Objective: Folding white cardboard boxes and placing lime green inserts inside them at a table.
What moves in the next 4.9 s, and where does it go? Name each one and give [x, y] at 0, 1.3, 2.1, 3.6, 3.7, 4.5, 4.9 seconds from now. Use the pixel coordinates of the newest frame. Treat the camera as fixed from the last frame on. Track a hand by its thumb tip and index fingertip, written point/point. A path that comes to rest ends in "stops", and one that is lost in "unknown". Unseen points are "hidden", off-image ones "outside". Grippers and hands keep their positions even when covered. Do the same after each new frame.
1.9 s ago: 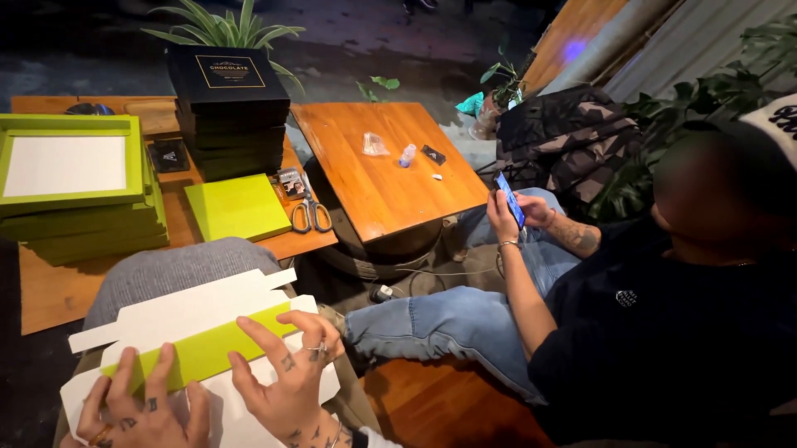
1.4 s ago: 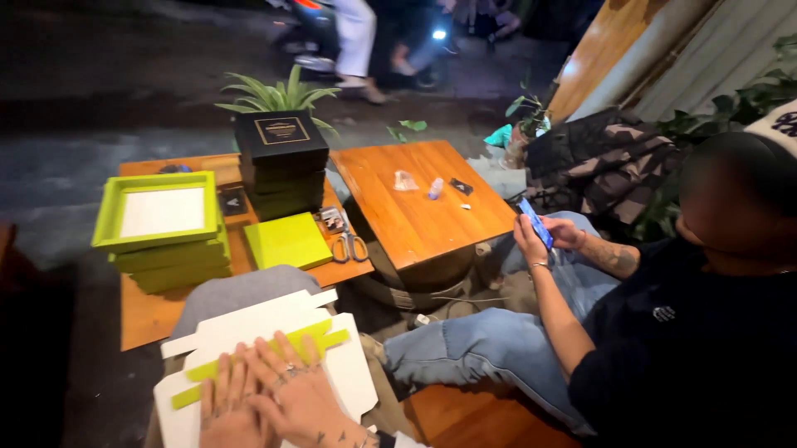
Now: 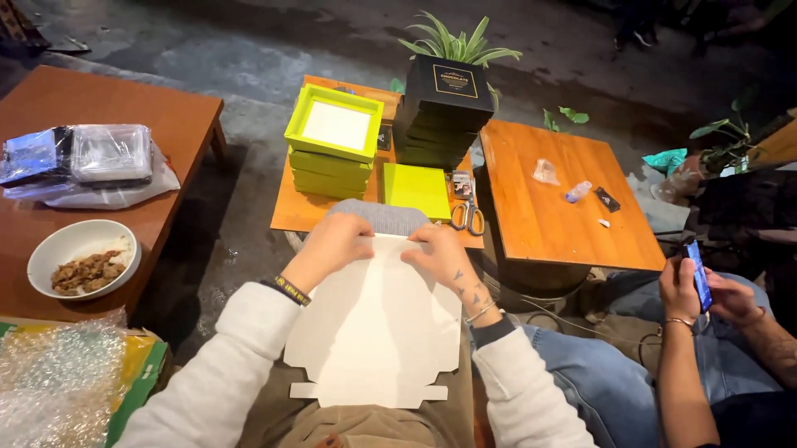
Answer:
left hand: [373, 255]/[373, 244] [370, 273]/[374, 271] [360, 259]/[327, 222] [371, 272]/[370, 213] [369, 274]/[376, 225] [377, 305]/[377, 274] [379, 309]/[381, 275]
right hand: [400, 258]/[404, 249] [389, 279]/[391, 268] [413, 263]/[478, 223] [409, 270]/[414, 258] [404, 272]/[411, 261] [400, 304]/[396, 273] [387, 310]/[390, 273]

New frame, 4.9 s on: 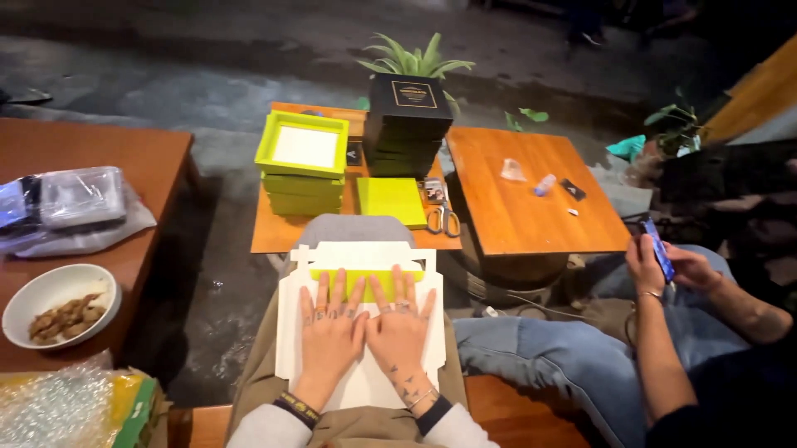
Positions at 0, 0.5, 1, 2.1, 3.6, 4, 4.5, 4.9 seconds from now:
flat white and lime green cardboard box blank: [361, 336] [351, 314] stops
lime green square box: [390, 202] [390, 202] [387, 192] [416, 170] [391, 152] [402, 163] [398, 159] [394, 166]
left hand: [365, 312]/[363, 279] [355, 196]/[344, 160] [351, 145]/[348, 131] [423, 117]/[416, 120] [375, 101]/[368, 106] [395, 112]/[385, 116] [400, 115]/[391, 112] [389, 116]/[385, 126]
right hand: [373, 312]/[371, 276] [410, 202]/[434, 212] [387, 198]/[412, 208] [416, 121]/[417, 119] [439, 86]/[440, 85] [445, 92]/[444, 90] [419, 91]/[418, 86] [491, 93]/[491, 90]

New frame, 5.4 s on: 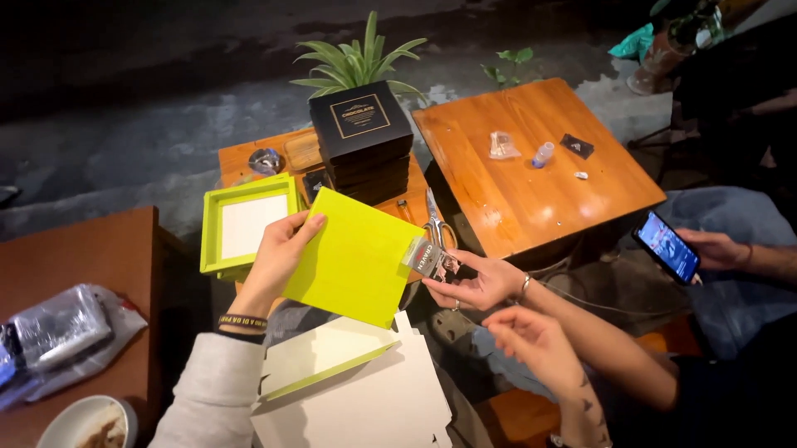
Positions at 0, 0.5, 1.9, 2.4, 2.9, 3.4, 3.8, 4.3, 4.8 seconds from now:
lime green square box: [354, 258] [353, 255] [352, 258] [359, 239] [275, 144] [291, 190] [329, 226] [335, 236] [353, 227]
left hand: [321, 216]/[330, 219] [326, 217]/[333, 221] [327, 214]/[330, 220] [288, 189]/[298, 181] [192, 170]/[205, 157] [210, 211]/[224, 205] [264, 266]/[240, 205] [282, 257]/[282, 227] [294, 192]/[284, 200]
right hand: [491, 326]/[486, 327] [485, 341]/[478, 343] [464, 316]/[461, 318] [390, 109]/[387, 96] [344, 205]/[338, 197] [406, 195]/[400, 177] [426, 236]/[420, 205] [396, 237]/[395, 203] [416, 198]/[428, 195]

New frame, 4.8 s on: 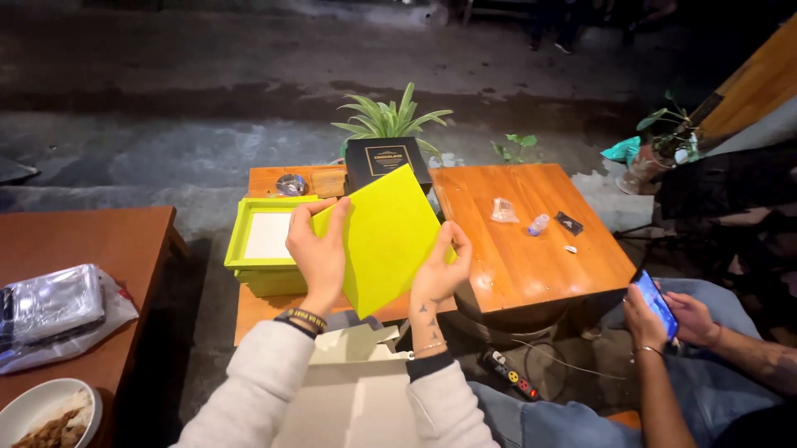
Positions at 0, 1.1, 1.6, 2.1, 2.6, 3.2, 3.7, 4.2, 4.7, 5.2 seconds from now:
flat white and lime green cardboard box blank: [355, 404] [355, 404] [355, 404] [355, 404] [355, 404] [355, 404] [355, 404] [353, 435] outside outside
lime green square box: [384, 239] [412, 220] [466, 249] [413, 220] [411, 223] [399, 278] [370, 271] stops
left hand: [346, 199]/[335, 204] [382, 176]/[369, 173] [399, 256]/[423, 235] [410, 177]/[391, 171] [404, 170]/[391, 178] [287, 217]/[283, 190] [184, 360]/[187, 346] [318, 375]/[306, 332] [310, 439]/[313, 428] [316, 426]/[322, 423]
right hand: [441, 223]/[448, 224] [483, 230]/[485, 222] [539, 237]/[519, 217] [485, 277]/[484, 259] [459, 242]/[454, 231] [433, 277]/[431, 278] [391, 267]/[402, 279] [408, 343]/[407, 317] [356, 429]/[345, 426] [372, 413]/[362, 408]

